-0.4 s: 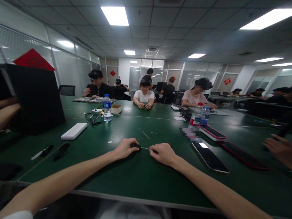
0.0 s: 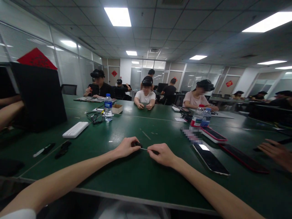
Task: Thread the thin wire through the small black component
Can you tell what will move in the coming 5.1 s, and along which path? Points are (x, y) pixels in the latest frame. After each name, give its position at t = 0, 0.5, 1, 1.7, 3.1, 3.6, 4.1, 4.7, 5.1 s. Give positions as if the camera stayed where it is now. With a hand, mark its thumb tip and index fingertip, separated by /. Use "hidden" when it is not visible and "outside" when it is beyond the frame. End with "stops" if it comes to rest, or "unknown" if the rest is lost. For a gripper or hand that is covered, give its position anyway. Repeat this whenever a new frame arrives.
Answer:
left hand: (140, 148)/(140, 146) (140, 145)/(140, 143) (140, 144)/(143, 143) (139, 147)/(144, 139) (141, 149)/(141, 148) stops

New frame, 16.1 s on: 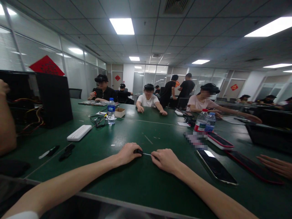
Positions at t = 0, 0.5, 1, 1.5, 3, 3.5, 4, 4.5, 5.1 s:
thin metal wire tool with dark handle: (149, 155) (149, 155) (149, 149) (151, 154) (150, 157) stops

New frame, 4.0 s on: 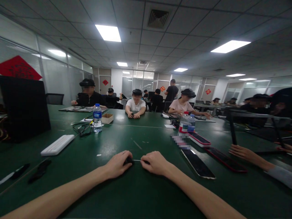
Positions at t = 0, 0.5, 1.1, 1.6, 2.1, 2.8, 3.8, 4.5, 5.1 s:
thin metal wire tool with dark handle: (139, 161) (138, 160) (137, 161) (136, 162) (134, 170) (136, 163) (140, 157) stops
left hand: (130, 164)/(132, 159) (130, 163)/(133, 157) (128, 158)/(133, 157) (128, 159)/(135, 159) (125, 169)/(138, 157) (131, 163)/(133, 159) (131, 158)/(132, 155) stops
right hand: (142, 162)/(143, 164) (141, 161)/(142, 165) (141, 162)/(140, 165) (139, 164)/(138, 164) (138, 170)/(135, 170) (139, 164)/(137, 164) (142, 158)/(143, 161) stops

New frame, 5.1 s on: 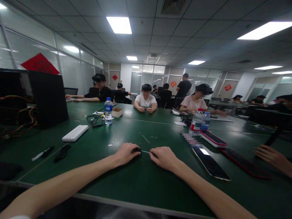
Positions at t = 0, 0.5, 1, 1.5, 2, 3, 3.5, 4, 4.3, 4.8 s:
right hand: (150, 154)/(151, 155) (151, 156)/(149, 154) (152, 157)/(152, 156) (154, 156)/(147, 150) (153, 155)/(148, 150) (152, 155)/(149, 153) (152, 153)/(149, 152) (151, 155)/(150, 153) stops

